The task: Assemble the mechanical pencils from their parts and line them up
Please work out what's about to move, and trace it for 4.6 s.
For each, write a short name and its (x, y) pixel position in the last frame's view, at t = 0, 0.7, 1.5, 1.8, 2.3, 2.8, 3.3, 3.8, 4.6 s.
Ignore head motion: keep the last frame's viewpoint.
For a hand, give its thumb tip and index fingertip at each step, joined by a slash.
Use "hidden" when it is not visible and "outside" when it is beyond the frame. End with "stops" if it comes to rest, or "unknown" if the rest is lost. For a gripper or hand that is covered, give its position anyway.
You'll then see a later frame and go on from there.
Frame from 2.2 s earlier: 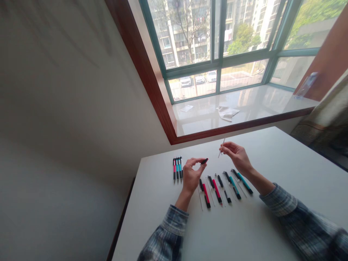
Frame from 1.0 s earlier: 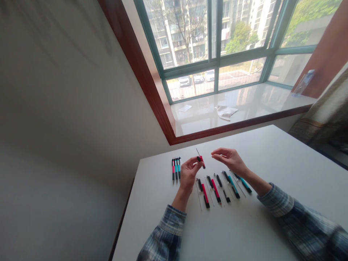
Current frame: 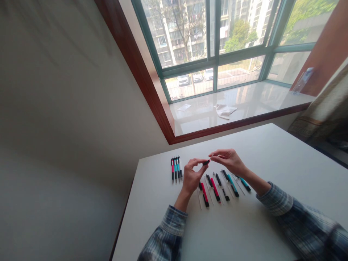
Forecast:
thin white refill: (209, 160) (207, 156) (209, 157) (210, 158) (211, 158) (212, 158) (211, 159) (209, 157) (207, 153)
black pencil grip: hidden (230, 151) (230, 151) hidden hidden hidden hidden hidden (220, 147)
left hand: (209, 165)/(209, 161) (205, 164)/(204, 160) (205, 165)/(205, 160) (204, 166)/(206, 162) (204, 166)/(206, 162) (205, 166)/(207, 162) (206, 165)/(208, 161) (210, 166)/(211, 161) (202, 164)/(203, 160)
right hand: (212, 159)/(209, 158) (222, 148)/(221, 149) (220, 150)/(219, 151) (220, 149)/(218, 146) (218, 154)/(218, 147) (217, 156)/(216, 148) (215, 158)/(214, 152) (210, 166)/(208, 162) (220, 147)/(220, 146)

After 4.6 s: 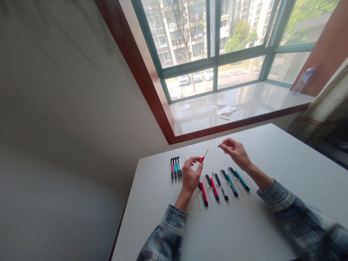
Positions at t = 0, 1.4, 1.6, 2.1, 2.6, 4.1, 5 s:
black pencil grip: (220, 146) (216, 151) (215, 151) (211, 155) (210, 159) stops
right hand: (220, 145)/(221, 145) (218, 151)/(218, 146) (217, 152)/(217, 148) (215, 157)/(213, 152) (213, 158)/(216, 159) (213, 160)/(214, 159) (213, 161)/(214, 161)

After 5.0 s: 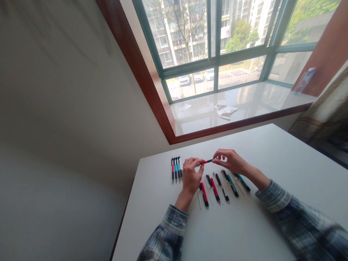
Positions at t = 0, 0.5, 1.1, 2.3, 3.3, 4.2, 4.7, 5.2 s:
red pencil barrel: (202, 163) (201, 162) (196, 161) (172, 177) (171, 176) (174, 171) stops
black pencil grip: (210, 161) (210, 159) (205, 159) (183, 178) stops
left hand: (203, 164)/(206, 162) (201, 163)/(205, 161) (182, 164)/(184, 160) (161, 172)/(165, 169) (168, 174)/(170, 169) (176, 174)/(179, 168) stops
right hand: (213, 162)/(214, 162) (215, 160)/(212, 158) (209, 162)/(208, 161) (185, 185)/(184, 187) (182, 186)/(184, 189) (201, 185)/(191, 176) (203, 195)/(189, 175) (203, 194)/(190, 178)

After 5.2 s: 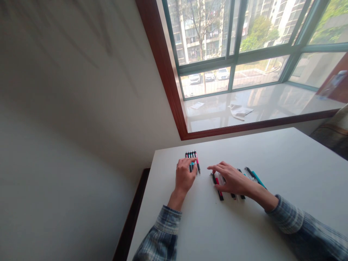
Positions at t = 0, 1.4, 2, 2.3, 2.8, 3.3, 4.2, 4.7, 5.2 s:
black pencil grip: (214, 178) (199, 165) (205, 169) (206, 169) stops
small metal cone tip: (210, 174) (211, 173) (213, 167) stops
left hand: (195, 164)/(198, 160) (203, 163)/(200, 163) (210, 170)/(208, 169) (211, 171)/(209, 170) stops
right hand: (218, 185)/(206, 169) (213, 173)/(211, 175) (215, 168)/(213, 168) (215, 169)/(212, 169) (214, 169)/(212, 170) stops

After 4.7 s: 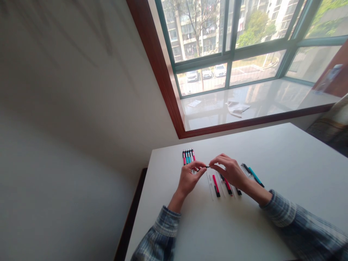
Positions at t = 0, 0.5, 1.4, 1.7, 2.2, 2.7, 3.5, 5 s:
black pencil grip: (203, 168) (203, 169) (203, 170) (203, 170) (203, 169) (202, 166) (198, 161) (202, 164)
red pencil barrel: (216, 186) (216, 186) (216, 186) (216, 186) (216, 186) (216, 186) (216, 186) (207, 171)
small metal cone tip: (209, 167) (209, 167) (209, 169) (210, 170) (209, 169) (207, 169) (202, 168) hidden
left hand: (207, 168)/(207, 167) (208, 169)/(207, 167) (209, 170)/(208, 168) (210, 171)/(209, 169) (209, 172)/(204, 159) (208, 169)/(199, 153) (200, 161)/(197, 157) (208, 166)/(207, 163)
right hand: (211, 167)/(210, 167) (211, 167)/(210, 168) (210, 170)/(211, 170) (211, 169)/(212, 174) (210, 170)/(210, 172) (209, 174)/(209, 174) (219, 201)/(205, 168) (210, 180)/(201, 160)

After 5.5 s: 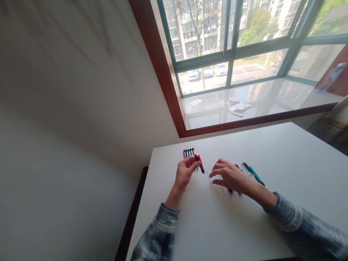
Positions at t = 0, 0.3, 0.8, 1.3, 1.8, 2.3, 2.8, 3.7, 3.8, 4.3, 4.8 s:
black pencil grip: (196, 158) (198, 159) (202, 164) (194, 158) (192, 156) (194, 157) (201, 165) (193, 157) (191, 156) (183, 155) (191, 159)
red pencil barrel: (201, 164) (201, 164) (205, 164) (196, 161) (194, 159) (196, 158) (205, 164) (195, 158) (193, 157) (186, 156) (194, 159)
thin white refill: (211, 186) (211, 186) (211, 186) (211, 186) (211, 186) (211, 186) (211, 186) (211, 186) (209, 183) (202, 203) (192, 144)
left hand: (202, 162)/(200, 159) (203, 163)/(202, 161) (206, 166)/(205, 163) (197, 160)/(196, 157) (196, 158)/(194, 157) (198, 159)/(196, 157) (205, 166)/(207, 163) (197, 160)/(195, 157) (196, 159)/(193, 156) (188, 158)/(187, 155) (194, 161)/(194, 158)
right hand: (212, 183)/(210, 180) (212, 177)/(211, 178) (218, 167)/(213, 168) (214, 173)/(209, 175) (200, 196)/(195, 191) (205, 178)/(203, 179) (214, 163)/(211, 163) (211, 172)/(213, 175) (209, 179)/(213, 182) (212, 197)/(213, 204) (196, 149)/(197, 148)

